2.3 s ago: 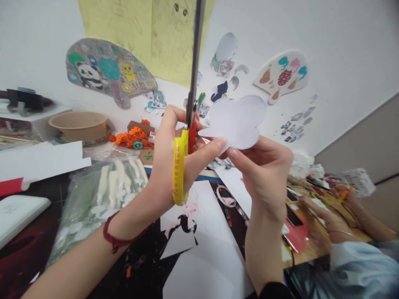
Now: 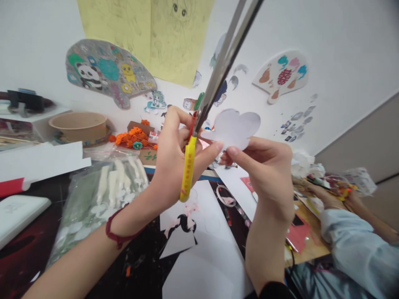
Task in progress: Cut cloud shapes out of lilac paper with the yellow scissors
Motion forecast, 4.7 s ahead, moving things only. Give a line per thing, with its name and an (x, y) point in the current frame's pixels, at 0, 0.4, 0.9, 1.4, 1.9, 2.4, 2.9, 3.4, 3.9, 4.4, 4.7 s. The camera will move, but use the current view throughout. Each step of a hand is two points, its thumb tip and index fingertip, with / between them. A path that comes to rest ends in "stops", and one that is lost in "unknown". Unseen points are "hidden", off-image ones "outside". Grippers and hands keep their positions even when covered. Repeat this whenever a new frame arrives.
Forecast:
yellow and red handled scissors: (198, 125) (205, 126) (210, 130) (209, 129) (197, 122) (198, 122) (199, 123) (199, 122) (200, 122) (201, 136) (212, 142)
lilac paper cloud: (234, 130) (246, 125) (254, 120) (259, 118) (240, 126) (243, 126) (240, 125) (241, 124) (237, 121) (327, 100) (297, 106)
left hand: (238, 156)/(198, 128) (235, 150)/(199, 136) (230, 154)/(204, 138) (218, 155)/(198, 139) (224, 148)/(195, 131) (222, 138)/(195, 134) (224, 149)/(194, 134) (225, 145)/(198, 133) (229, 142)/(199, 130) (206, 156)/(187, 138) (212, 158)/(194, 141)
right hand: (227, 149)/(226, 153) (228, 146)/(232, 153) (235, 138)/(242, 157) (241, 137)/(250, 159) (229, 142)/(233, 155) (231, 141)/(240, 158) (229, 140)/(233, 153) (230, 139)/(234, 153) (226, 144)/(228, 146) (282, 128)/(286, 122) (260, 134)/(268, 128)

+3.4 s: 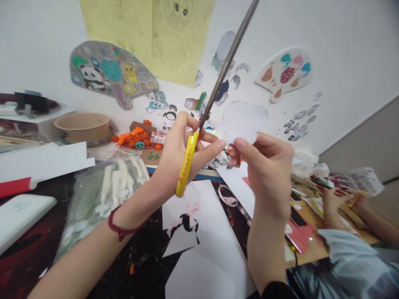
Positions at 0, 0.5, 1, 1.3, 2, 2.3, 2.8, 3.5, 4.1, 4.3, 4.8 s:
yellow and red handled scissors: (202, 122) (203, 122) (203, 135) (215, 141) stops
lilac paper cloud: (244, 123) (240, 120) (332, 98) (302, 105) (293, 107) (293, 107) (294, 106) (296, 105) stops
left hand: (227, 145)/(200, 133) (232, 142)/(201, 130) (209, 155)/(190, 138) (214, 158)/(197, 141) (221, 157)/(195, 139) (222, 157)/(196, 141) (223, 155)/(196, 141) (217, 155)/(197, 142) stops
right hand: (233, 139)/(237, 152) (229, 143)/(231, 146) (286, 128)/(290, 121) (263, 134)/(271, 127) (257, 137)/(266, 131) (256, 137)/(265, 133) (257, 136)/(265, 137) (259, 137)/(267, 135) (260, 137)/(267, 136) (260, 136)/(267, 137) (261, 137)/(269, 133)

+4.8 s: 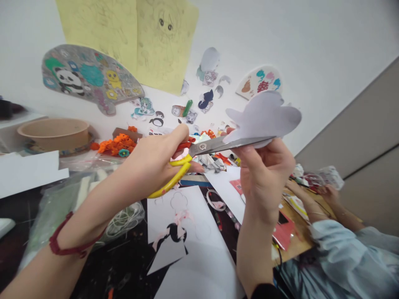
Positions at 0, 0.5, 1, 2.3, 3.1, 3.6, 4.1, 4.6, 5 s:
yellow and red handled scissors: (200, 148) (193, 143) (180, 123) hidden (204, 151) (205, 152) stops
lilac paper cloud: (264, 117) (271, 116) (215, 128) (267, 145) (266, 152) (262, 154) (261, 153) (263, 155) (266, 157)
left hand: (198, 163)/(182, 151) (187, 163)/(178, 148) (203, 147)/(179, 131) unknown
right hand: (238, 144)/(245, 141) (242, 142)/(246, 136) (204, 152)/(206, 143) (248, 141)/(255, 137) (244, 149)/(260, 148) (242, 149)/(252, 148) (240, 149)/(252, 148) (240, 153)/(259, 147) (243, 155)/(262, 152)

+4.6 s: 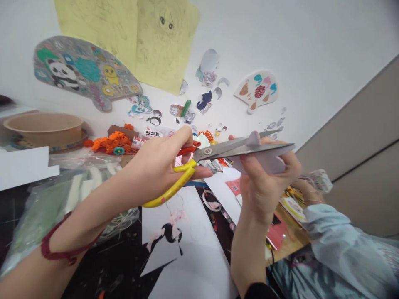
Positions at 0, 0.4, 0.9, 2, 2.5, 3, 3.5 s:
yellow and red handled scissors: (206, 153) (206, 154) (207, 155) (208, 155) (201, 145) (188, 127) (197, 147)
lilac paper cloud: (260, 156) (263, 158) (265, 159) (265, 158) (261, 156) (229, 159) (270, 152)
left hand: (212, 171)/(185, 156) (212, 173)/(185, 157) (210, 172)/(186, 157) (200, 174)/(186, 156) (202, 161)/(186, 154) (210, 150)/(185, 137) (202, 162)/(178, 147)
right hand: (238, 154)/(257, 148) (241, 156)/(259, 153) (241, 156)/(256, 154) (241, 157)/(257, 149) (240, 152)/(250, 152) (213, 162)/(221, 161) (248, 150)/(261, 142)

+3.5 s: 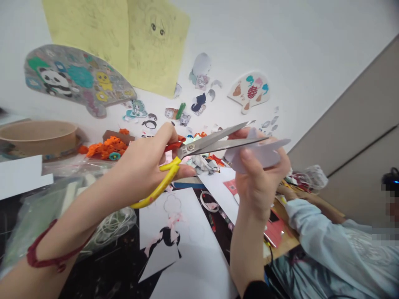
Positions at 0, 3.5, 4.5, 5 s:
yellow and red handled scissors: (190, 149) (183, 157) hidden hidden
lilac paper cloud: (257, 152) (270, 160) (268, 158) (268, 158)
left hand: (195, 164)/(171, 150) (172, 169)/(165, 154) unknown
right hand: (237, 151)/(248, 142) (248, 157)/(264, 159) (246, 155)/(262, 151) (247, 155)/(260, 158)

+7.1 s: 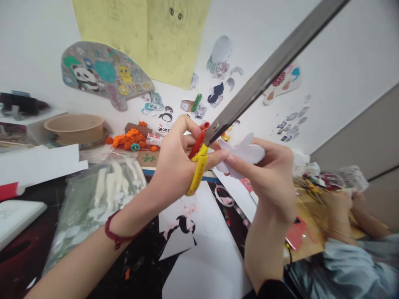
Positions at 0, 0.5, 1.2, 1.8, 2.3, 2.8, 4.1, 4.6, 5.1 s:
yellow and red handled scissors: (214, 128) (196, 118) (216, 130) (212, 136) (209, 141) (206, 145) hidden (205, 148) (202, 128)
lilac paper cloud: (242, 155) (247, 153) (237, 156) (304, 141) (319, 143) (322, 145) (323, 146) (324, 148) (288, 147)
left hand: (235, 155)/(196, 142) (221, 144)/(190, 133) (233, 151)/(196, 139) (210, 149)/(192, 137) unknown
right hand: (223, 159)/(236, 167) (229, 159)/(243, 167) (221, 158)/(235, 170) (283, 133)/(284, 147) (291, 135)/(298, 127) (294, 140)/(305, 141) (290, 144)/(304, 145) (292, 144)/(307, 146) (266, 148)/(271, 158)

